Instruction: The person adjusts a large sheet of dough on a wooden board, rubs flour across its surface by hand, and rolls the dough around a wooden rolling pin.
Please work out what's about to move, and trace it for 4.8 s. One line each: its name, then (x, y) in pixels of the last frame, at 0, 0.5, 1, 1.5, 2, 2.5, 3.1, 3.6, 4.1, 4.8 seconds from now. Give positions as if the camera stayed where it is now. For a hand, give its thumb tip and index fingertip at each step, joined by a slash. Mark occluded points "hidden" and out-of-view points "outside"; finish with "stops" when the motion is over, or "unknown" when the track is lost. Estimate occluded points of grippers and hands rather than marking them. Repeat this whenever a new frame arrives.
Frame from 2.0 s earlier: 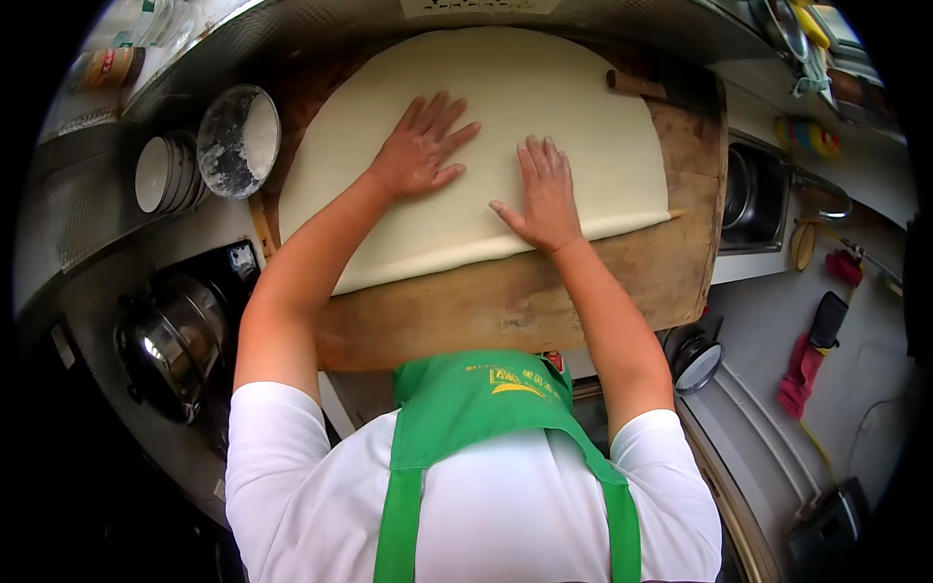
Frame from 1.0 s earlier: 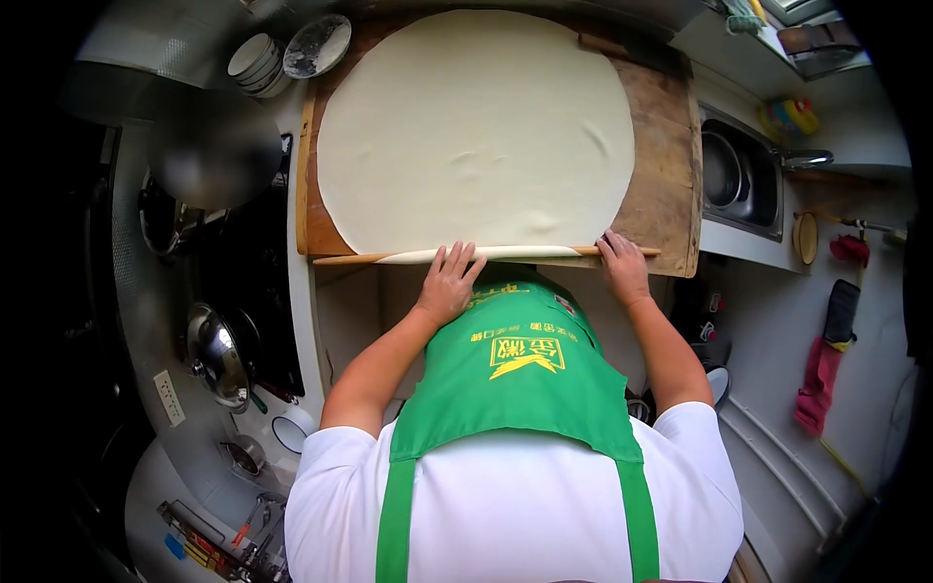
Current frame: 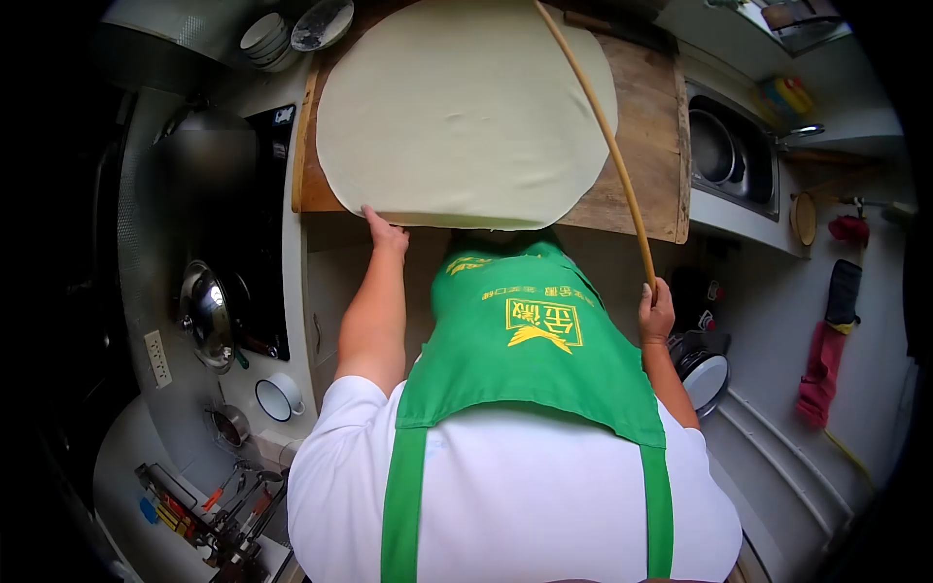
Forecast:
large round dough sheet: (464, 117) (449, 117) (445, 117) (457, 128) (453, 135) (443, 134) (472, 127) stops
long wooden rolling pin: (612, 143) (651, 190) (648, 148) (638, 103) stops
left hand: (357, 214)/(379, 213) (396, 231)/(400, 229) (381, 220)/(391, 220) (334, 202)/(342, 206) (315, 192)/(324, 196) (289, 162)/(292, 167) (338, 42)/(339, 47) (339, 49)/(336, 68) (340, 61)/(336, 71) (341, 58)/(335, 68)
right hand: (643, 291)/(652, 283) (626, 299)/(631, 296) (627, 277)/(653, 267) (612, 123)/(624, 117) (580, 57)/(592, 68) (575, 59)/(578, 68) (614, 170)/(606, 186) (585, 60)/(597, 75) (606, 68)/(613, 82) (603, 66)/(615, 78)

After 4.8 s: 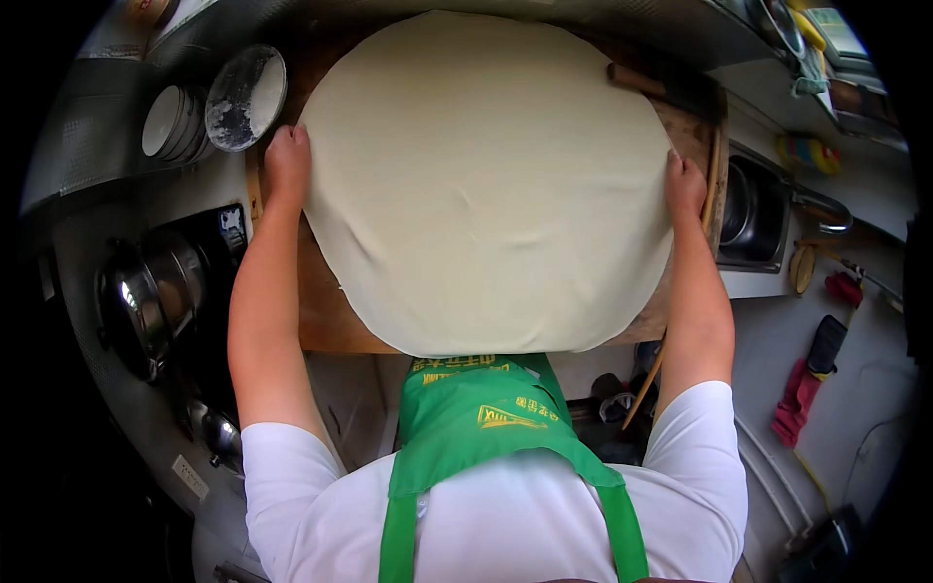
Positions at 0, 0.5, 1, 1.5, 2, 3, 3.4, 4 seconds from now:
left hand: (304, 119)/(298, 131) (277, 229)/(277, 236) (346, 239)/(315, 205) (331, 244)/(309, 213) (334, 187)/(304, 161) (463, 240)/(469, 201) (470, 325)/(458, 282) (424, 335)/(416, 310)
right hand: (673, 152)/(680, 162) (418, 214)/(436, 164) (339, 119)/(330, 92) (261, 102)/(257, 101) (334, 133)/(335, 141) (575, 284)/(581, 263) (523, 315)/(522, 297) (537, 250)/(550, 222)

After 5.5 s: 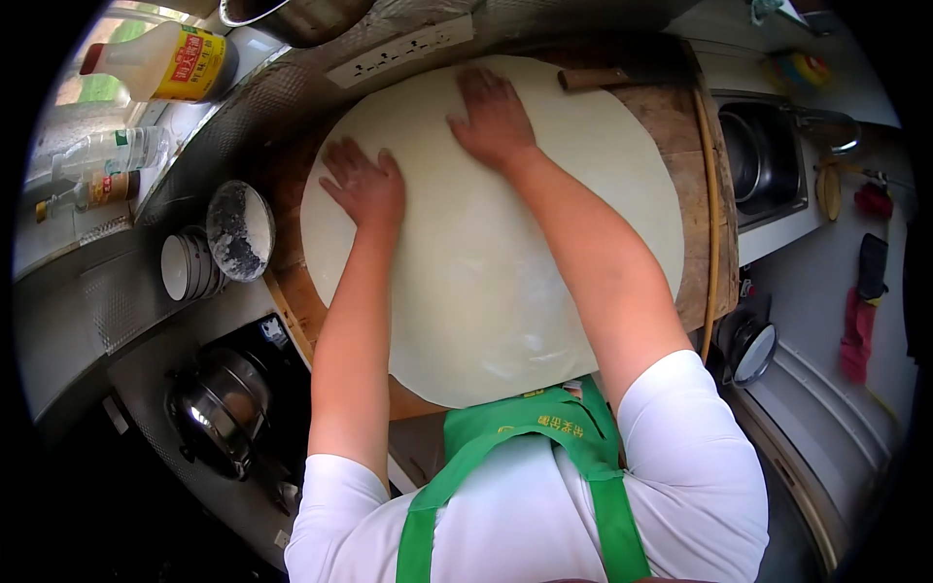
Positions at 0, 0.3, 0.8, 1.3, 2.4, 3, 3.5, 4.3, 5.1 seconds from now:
large round dough sheet: (488, 230) (488, 230) (488, 230) (488, 230) (495, 237) (478, 169) (484, 193) (492, 216) (494, 228)
left hand: (385, 155)/(345, 139) (603, 204)/(599, 164) (388, 286)/(357, 260) (519, 358)/(515, 329) (483, 398)/(494, 392) (349, 131)/(374, 128) (436, 332)/(454, 331) (484, 393)/(495, 378) (492, 397)/(498, 393)
right hand: (452, 114)/(464, 73) (619, 201)/(639, 168) (411, 318)/(397, 284) (555, 347)/(572, 309) (604, 368)/(601, 375) (510, 60)/(506, 73) (592, 300)/(581, 305) (604, 371)/(598, 371) (608, 368)/(599, 371)

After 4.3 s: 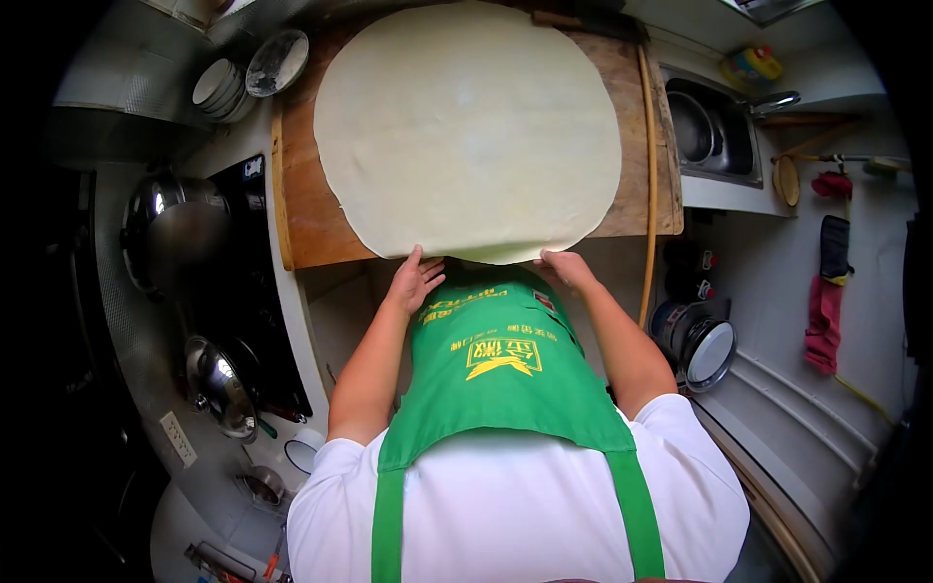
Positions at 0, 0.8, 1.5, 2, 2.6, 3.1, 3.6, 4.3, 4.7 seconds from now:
long wooden rolling pin: (652, 182) (652, 182) (647, 148) (480, 219) (477, 210) (482, 231) (485, 246) stops
left hand: (418, 244)/(433, 249) (426, 253)/(432, 260) (446, 258)/(453, 253) (456, 261)/(467, 261) (423, 194)/(424, 189) (445, 241)/(448, 223) (446, 256)/(450, 247) (456, 260)/(464, 240) (466, 257)/(481, 230)
right hand: (541, 251)/(536, 259) (544, 230)/(535, 240) (639, 233)/(649, 226) (525, 229)/(520, 218) (522, 173)/(521, 161) (514, 235)/(514, 220) (525, 249)/(521, 239) (527, 251)/(528, 241) (520, 244)/(512, 231)

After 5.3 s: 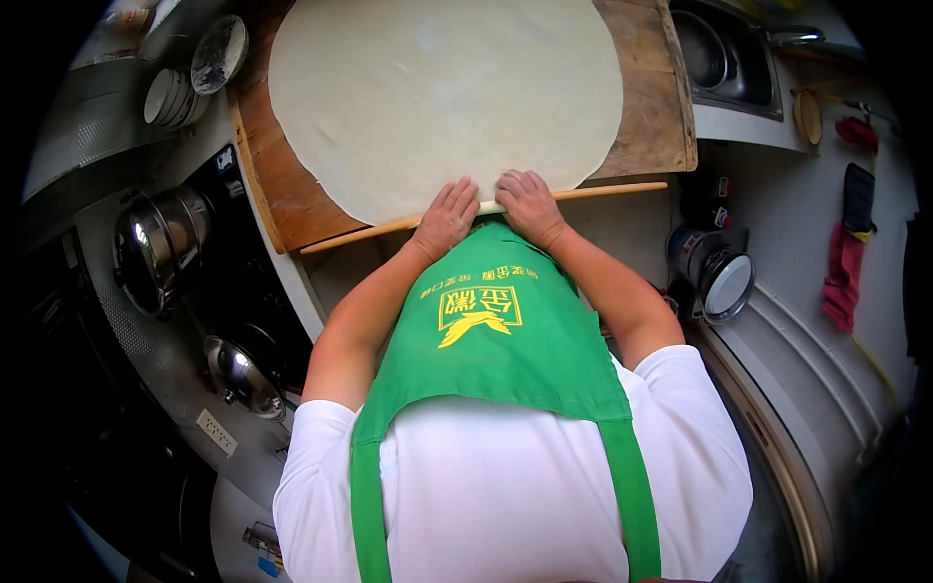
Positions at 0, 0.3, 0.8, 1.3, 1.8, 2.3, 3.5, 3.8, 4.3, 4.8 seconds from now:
large round dough sheet: (445, 99) (446, 96) (444, 85) (442, 54) (429, 40) (427, 40) (431, 48) (426, 34) (431, 41) (429, 29)
long wooden rolling pin: (485, 207) (486, 199) (474, 162) (474, 140) (450, 123) (448, 119) (464, 129) (452, 112) (455, 117) (455, 98)
left hand: (469, 216)/(473, 200) (466, 217)/(477, 190) (442, 153)/(428, 120) (431, 163)/(408, 132) (444, 128)/(429, 92) (409, 101)/(393, 64) (338, 140)/(313, 118) (412, 119)/(392, 85) (387, 118)/(359, 86) (334, 92)/(300, 77)
right hand: (505, 206)/(502, 196) (508, 204)/(503, 188) (500, 130)/(505, 94) (510, 110)/(525, 79) (451, 99)/(461, 66) (469, 72)/(481, 37) (578, 65)/(598, 41) (471, 91)/(478, 55) (499, 78)/(511, 42) (549, 27)/(575, 7)

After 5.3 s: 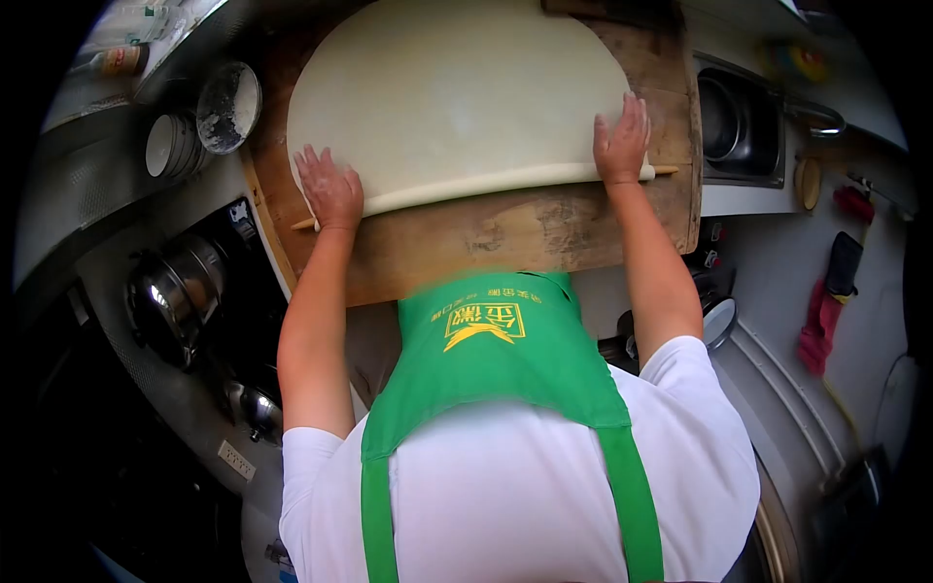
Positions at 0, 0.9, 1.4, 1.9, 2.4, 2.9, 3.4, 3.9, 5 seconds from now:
large round dough sheet: (464, 99) (466, 148) (471, 141) (477, 124) (469, 140) (449, 152) (459, 144) (458, 129) (438, 112)
long wooden rolling pin: (485, 184) (484, 241) (485, 216) (493, 196) (493, 226) (475, 232) (477, 231) (471, 204) (454, 170)
left hand: (364, 174)/(343, 149) (458, 246)/(439, 208) (416, 192)/(373, 162) (366, 200)/(332, 177) (411, 241)/(401, 205) (421, 250)/(411, 219) (472, 242)/(467, 201) (422, 175)/(387, 140) (395, 201)/(382, 171)
right hand: (584, 126)/(614, 97) (504, 233)/(504, 195) (533, 172)/(545, 131) (596, 146)/(617, 121) (644, 193)/(657, 173) (659, 211)/(676, 195) (489, 226)/(501, 184) (510, 162)/(525, 119) (517, 185)/(517, 144)

